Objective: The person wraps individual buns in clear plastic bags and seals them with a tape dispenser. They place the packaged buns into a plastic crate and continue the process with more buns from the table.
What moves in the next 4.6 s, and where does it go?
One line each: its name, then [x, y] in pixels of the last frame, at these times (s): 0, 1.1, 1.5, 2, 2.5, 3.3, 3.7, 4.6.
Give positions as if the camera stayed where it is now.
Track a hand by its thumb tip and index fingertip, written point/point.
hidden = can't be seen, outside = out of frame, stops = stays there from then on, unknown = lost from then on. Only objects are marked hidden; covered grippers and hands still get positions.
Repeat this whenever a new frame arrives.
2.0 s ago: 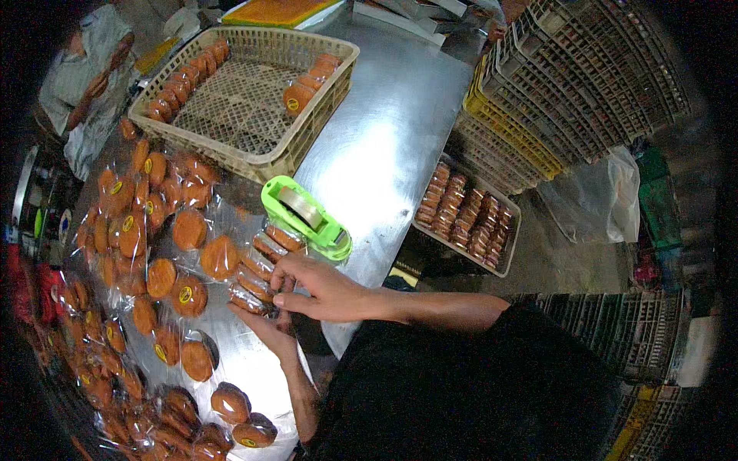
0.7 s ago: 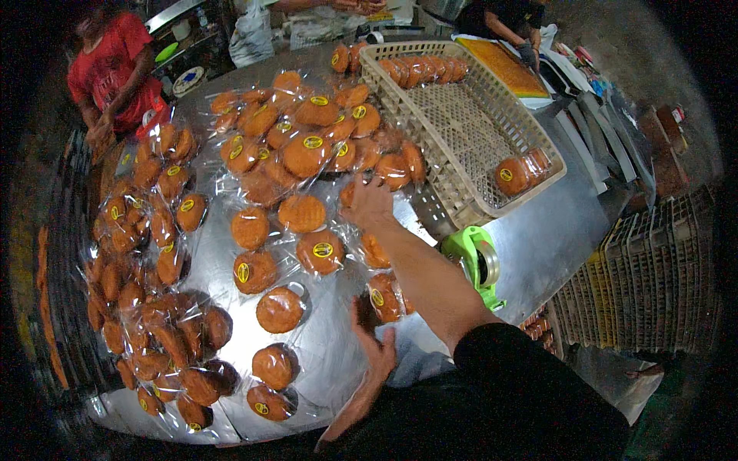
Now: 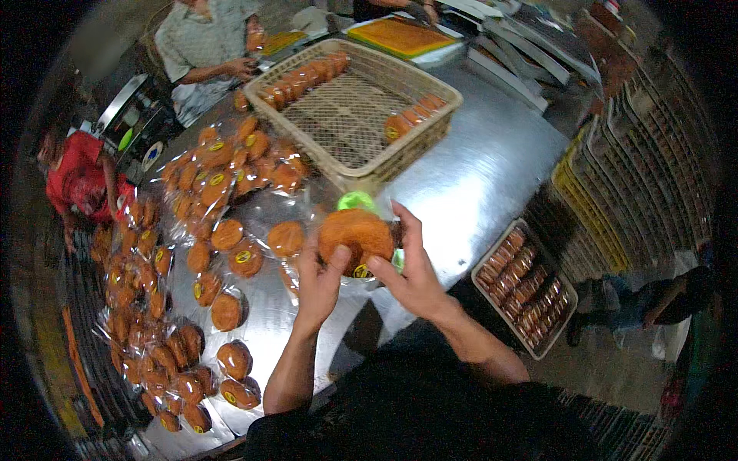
round bun in clear bag: [355, 240] [530, 269] [427, 302] [341, 339] [317, 320] [328, 319] [334, 310] [310, 329]
left hand: [336, 244]/[326, 222] [525, 290]/[482, 269] [396, 297]/[403, 297] [314, 316]/[268, 290] [296, 307]/[285, 298] [310, 301]/[292, 314] [308, 297]/[297, 311] [274, 313]/[263, 315]
right hand: [369, 258]/[390, 202] [543, 250]/[535, 248] [433, 318]/[428, 262] [337, 318]/[321, 313] [319, 303]/[317, 299] [381, 235]/[393, 242] [370, 300]/[375, 307] [297, 313]/[305, 293]

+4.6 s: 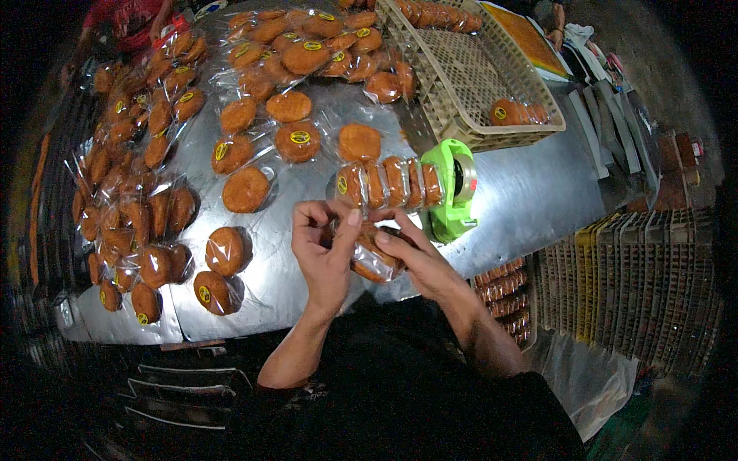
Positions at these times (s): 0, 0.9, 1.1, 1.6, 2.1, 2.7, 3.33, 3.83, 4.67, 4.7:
round bun in clear bag: [372, 254] [333, 192] stops
round bun in clear bag: [360, 143] [338, 126] [362, 157] [391, 216] [459, 242] [439, 278] [389, 288] [386, 259] [397, 258] [396, 256]
left hand: [353, 218]/[330, 214] [309, 181]/[303, 168] [330, 167]/[330, 151] [291, 152]/[336, 148] [414, 230]/[415, 215] [431, 252]/[427, 244] [373, 254]/[355, 219] [382, 224]/[347, 187] [383, 227]/[356, 237] [382, 227]/[356, 236]
right hand: [370, 229]/[374, 210] [345, 117]/[359, 102] [389, 147]/[394, 127] [403, 232]/[435, 184] [525, 200]/[512, 199] [493, 232]/[492, 224] [396, 264]/[395, 250] [397, 238]/[400, 232] [456, 194]/[455, 205] [457, 193]/[458, 202]

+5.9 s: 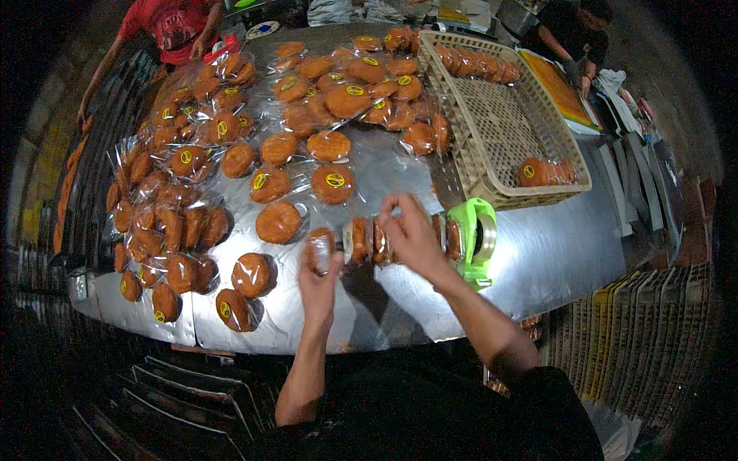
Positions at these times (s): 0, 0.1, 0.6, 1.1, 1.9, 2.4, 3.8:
round bun in clear bag: [321, 251] [346, 245] [339, 241] stops
round bun in clear bag: [329, 145] [329, 145] [331, 139] [379, 237] [431, 383] [458, 336] [409, 299]
left hand: [344, 260]/[323, 240] [362, 262]/[337, 240] [337, 258]/[320, 239] [336, 209]/[356, 204] [414, 339]/[400, 315] [434, 317]/[433, 310] [397, 275]/[370, 283]
right hand: [382, 220]/[385, 213] [376, 187]/[380, 178] [332, 151]/[340, 131] [402, 242]/[412, 222] [491, 348]/[483, 338] [447, 360]/[478, 309] [487, 275]/[496, 263]

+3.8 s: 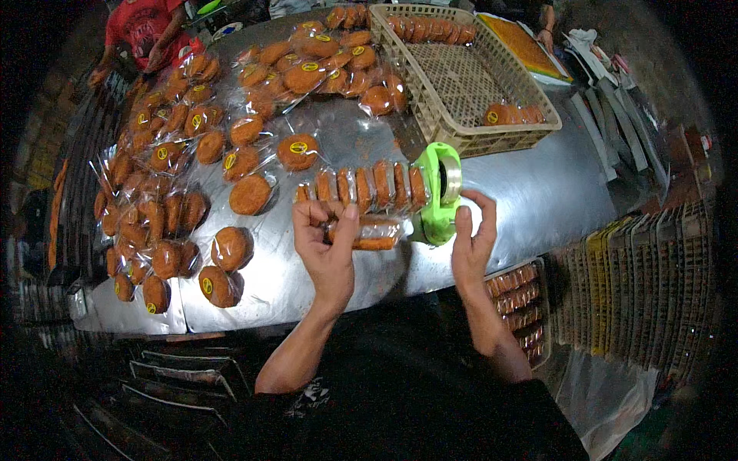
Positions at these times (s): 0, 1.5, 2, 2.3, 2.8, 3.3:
round bun in clear bag: [369, 235] [276, 229] [300, 216] [297, 216] [291, 214] [291, 214]
round bun in clear bag: [297, 151] [297, 151] [289, 147] [307, 190] [390, 256] [423, 223]
left hand: [351, 210]/[326, 221] [286, 224]/[270, 209] [293, 209]/[275, 204] [261, 167]/[283, 167] [352, 223]/[334, 207] [401, 205]/[401, 208]
right hand: [453, 209]/[461, 197] [322, 206]/[323, 197] [284, 147]/[306, 127] [316, 186]/[328, 158] [455, 223]/[440, 220] [405, 236]/[426, 175]

